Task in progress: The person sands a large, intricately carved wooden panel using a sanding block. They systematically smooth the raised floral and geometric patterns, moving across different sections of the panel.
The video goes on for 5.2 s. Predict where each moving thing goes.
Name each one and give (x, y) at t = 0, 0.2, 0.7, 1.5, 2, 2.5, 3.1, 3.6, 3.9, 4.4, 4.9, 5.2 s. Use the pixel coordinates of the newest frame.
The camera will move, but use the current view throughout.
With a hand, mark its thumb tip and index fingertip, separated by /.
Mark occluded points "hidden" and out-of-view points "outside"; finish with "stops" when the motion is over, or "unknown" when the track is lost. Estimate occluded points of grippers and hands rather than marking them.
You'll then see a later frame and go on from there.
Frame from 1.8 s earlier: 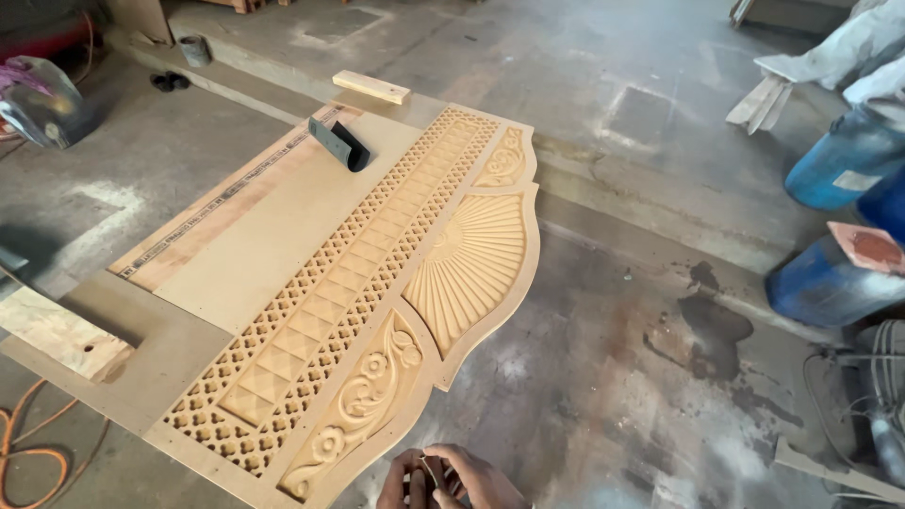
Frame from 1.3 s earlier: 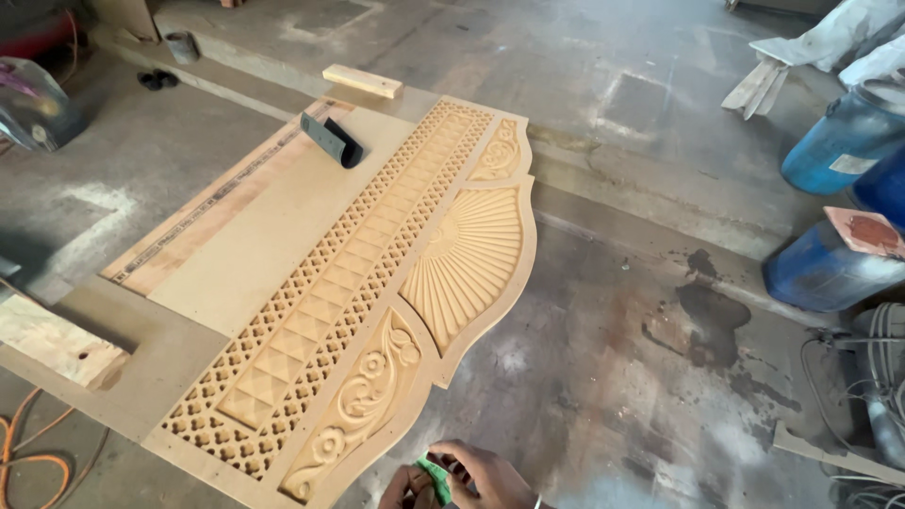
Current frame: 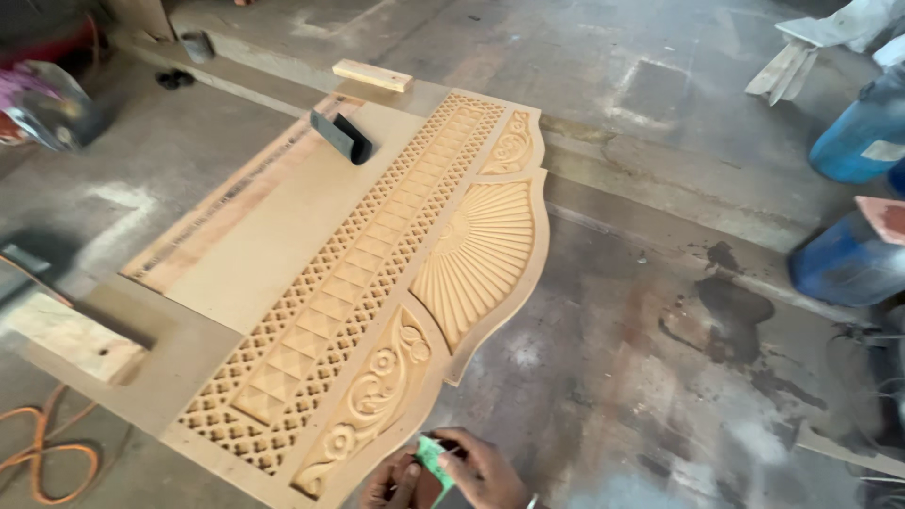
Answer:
green and brown sanding block: (430, 467) (423, 478) (446, 483) (484, 444) (469, 412) (500, 388) (480, 438) (473, 445) (480, 449) (505, 431) (505, 448) (500, 448)
left hand: (414, 468)/(410, 450) (413, 466)/(408, 450) (419, 486)/(443, 480) (465, 484)/(447, 453) (463, 458)/(443, 421) (465, 464)/(454, 432) (457, 483)/(430, 443) (453, 480)/(428, 440) (455, 481)/(430, 442) (457, 485)/(432, 446) (464, 478)/(441, 439) (464, 479)/(441, 440)
right hand: (439, 465)/(430, 445) (437, 471)/(429, 452) (464, 504)/(454, 475) (484, 458)/(474, 429) (485, 420)/(469, 410) (500, 408)/(489, 403) (484, 450)/(466, 440) (491, 445)/(466, 436) (498, 454)/(479, 444) (518, 447)/(495, 429) (515, 458)/(500, 443) (507, 451)/(492, 441)

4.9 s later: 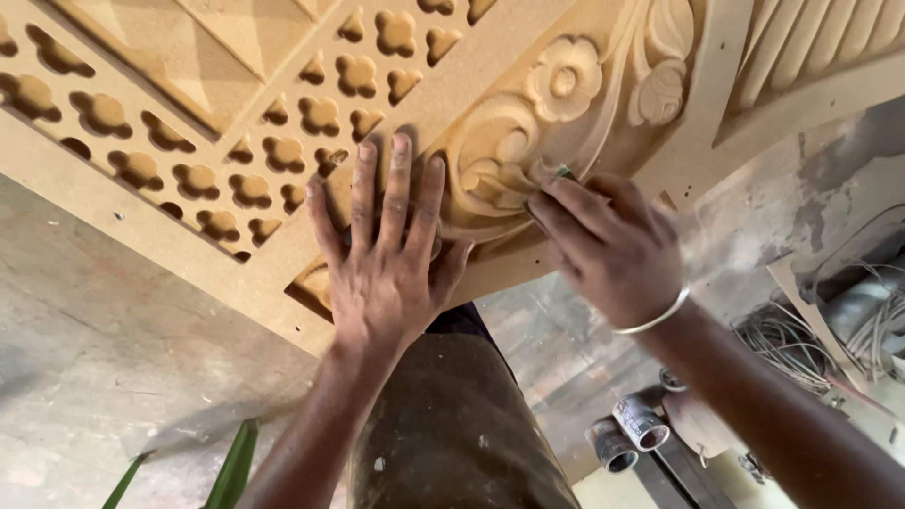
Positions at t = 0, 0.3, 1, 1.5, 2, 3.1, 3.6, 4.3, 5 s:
green and brown sanding block: (554, 184) (552, 199) (569, 240) (464, 255) (469, 257) (431, 248) (368, 284) (375, 271) (391, 273)
left hand: (469, 230)/(433, 151) (468, 231)/(434, 152) (453, 285)/(438, 228) (422, 286)/(374, 228) (434, 297)/(398, 234) (349, 303)/(317, 271) (364, 299)/(290, 263) (334, 315)/(246, 284) (320, 307)/(236, 277)
right hand: (565, 204)/(552, 179) (560, 202)/(543, 187) (519, 220)/(521, 197) (464, 245)/(470, 225) (458, 230)/(456, 212) (415, 251)/(399, 229) (360, 269)/(348, 245) (346, 272)/(325, 259) (385, 289)/(347, 274)

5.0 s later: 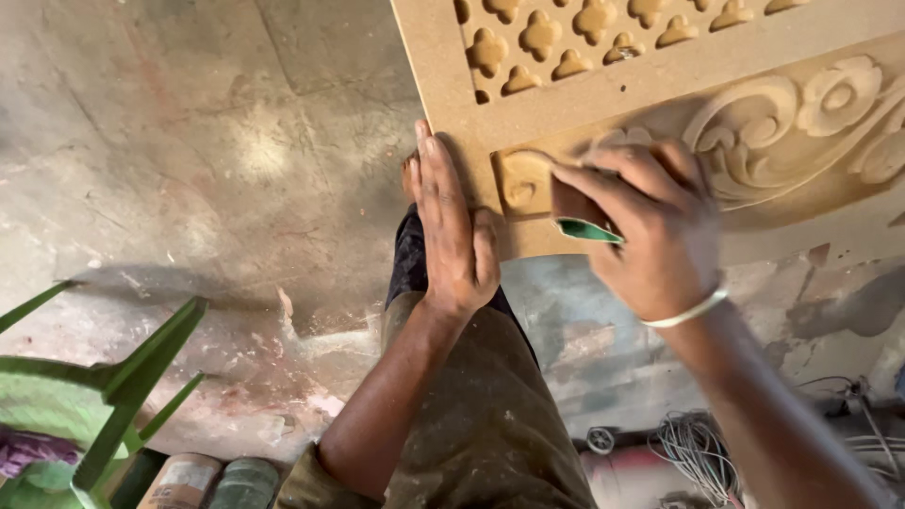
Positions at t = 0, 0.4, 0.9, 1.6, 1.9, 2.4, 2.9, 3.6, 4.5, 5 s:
green and brown sanding block: (581, 209) (532, 241) (645, 282) (756, 240) (740, 214) (730, 245) (779, 155) (789, 181) (861, 144) (553, 126)
left hand: (480, 214)/(434, 145) (474, 213)/(432, 149) (568, 219)/(569, 153) (617, 211)/(630, 134) (633, 224)/(632, 136) (633, 214)/(635, 132) (661, 208)/(685, 126) (685, 195)/(732, 122) (662, 214)/(698, 138) (490, 171)/(423, 87)
right hand: (554, 224)/(543, 192) (562, 230)/(555, 213) (672, 268)/(670, 245) (744, 234)/(767, 195) (728, 217)/(755, 173) (751, 216)/(748, 184) (795, 178)/(829, 127) (806, 179)/(826, 132) (877, 132)/(890, 88) (587, 143)/(573, 135)

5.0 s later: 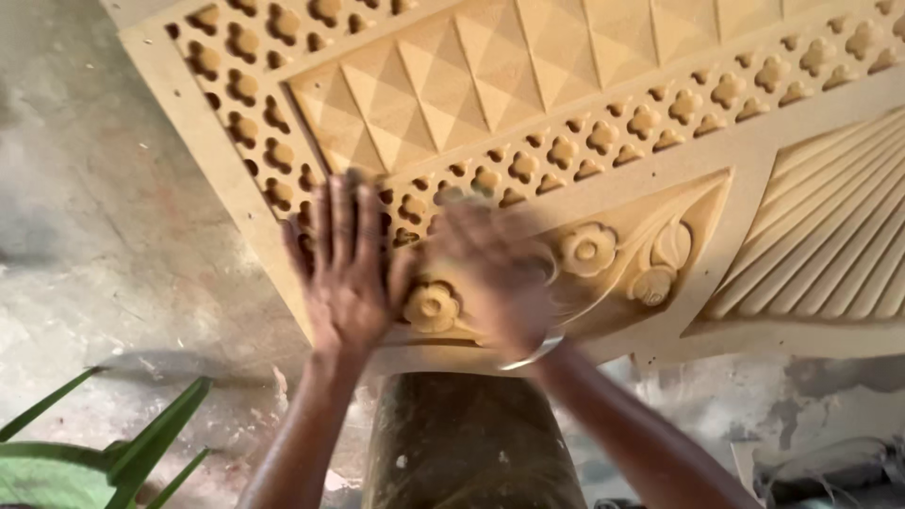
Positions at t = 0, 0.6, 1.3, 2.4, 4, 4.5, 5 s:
green and brown sanding block: (460, 219) (758, 15) (667, 14) (710, 17) (661, 8) outside outside
left hand: (416, 249)/(369, 187) (496, 166)/(452, 95) (520, 139)/(499, 76) (486, 142)/(475, 65) (544, 121)/(497, 50) (524, 114)/(488, 27) (508, 103)/(472, 21)
right hand: (486, 232)/(473, 226) (724, 59)/(713, 3) (657, 51)/(636, 24) (632, 72)/(617, 44) (644, 60)/(626, 25) (710, 8)/outside outside

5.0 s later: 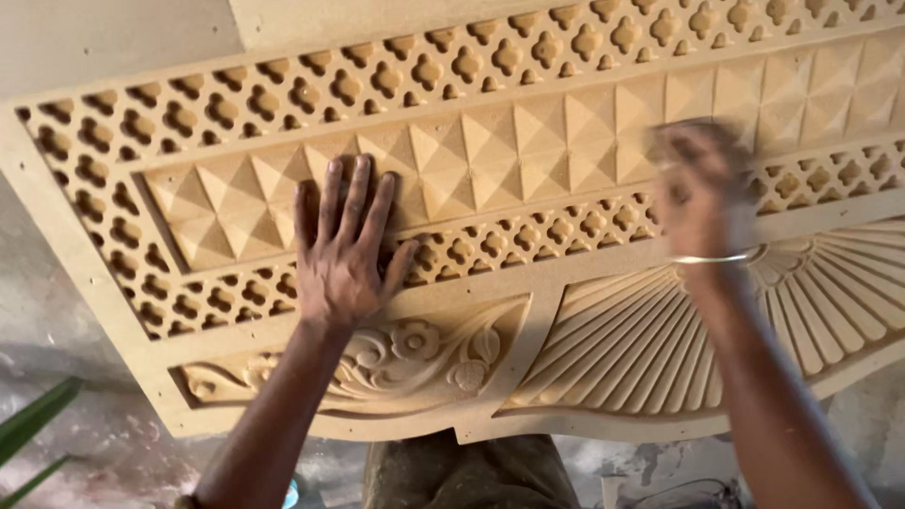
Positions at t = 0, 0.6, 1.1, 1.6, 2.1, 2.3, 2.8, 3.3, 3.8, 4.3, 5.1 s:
green and brown sanding block: (687, 144) (632, 154) (556, 182) (532, 173) (514, 166) (650, 141) (490, 190) (454, 191) (508, 186) (488, 167) (553, 172)
left hand: (410, 241)/(384, 176) (409, 252)/(381, 190) (449, 249)/(410, 181) (500, 241)/(465, 166) (479, 230)/(463, 165) (476, 237)/(460, 175) (429, 209)/(418, 176) (408, 223)/(399, 181) (469, 218)/(447, 170) (457, 218)/(429, 156) (454, 217)/(424, 157)
right hand: (640, 159)/(634, 136) (596, 176)/(597, 148) (563, 189)/(559, 166) (559, 191)/(552, 165) (538, 187)/(531, 158) (638, 157)/(633, 131) (529, 207)/(515, 173) (466, 213)/(459, 178) (519, 211)/(509, 188) (497, 202)/(487, 179) (582, 166)/(577, 142)

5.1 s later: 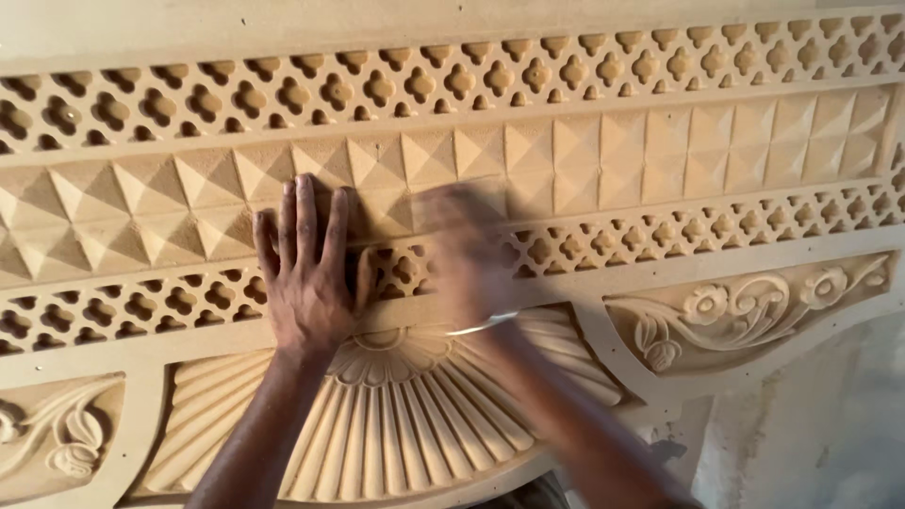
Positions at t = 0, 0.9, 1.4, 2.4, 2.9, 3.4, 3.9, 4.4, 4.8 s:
green and brown sanding block: (460, 204) (516, 193) (452, 178) (540, 175) (571, 166) (668, 146) (698, 144) (665, 145) (688, 140)
left hand: (362, 242)/(331, 179) (427, 239)/(374, 167) (427, 239)/(407, 169) (389, 218)/(375, 178) (341, 210)/(339, 182) (435, 223)/(402, 168) (539, 245)/(526, 166) (649, 159)/(673, 139) (675, 162)/(691, 140)
right hand: (487, 200)/(483, 177) (524, 205)/(519, 168) (488, 193)/(488, 161) (513, 193)/(507, 199) (535, 185)/(509, 172) (624, 165)/(607, 145) (665, 159)/(650, 126) (830, 134)/(831, 110) (863, 111)/(863, 85)

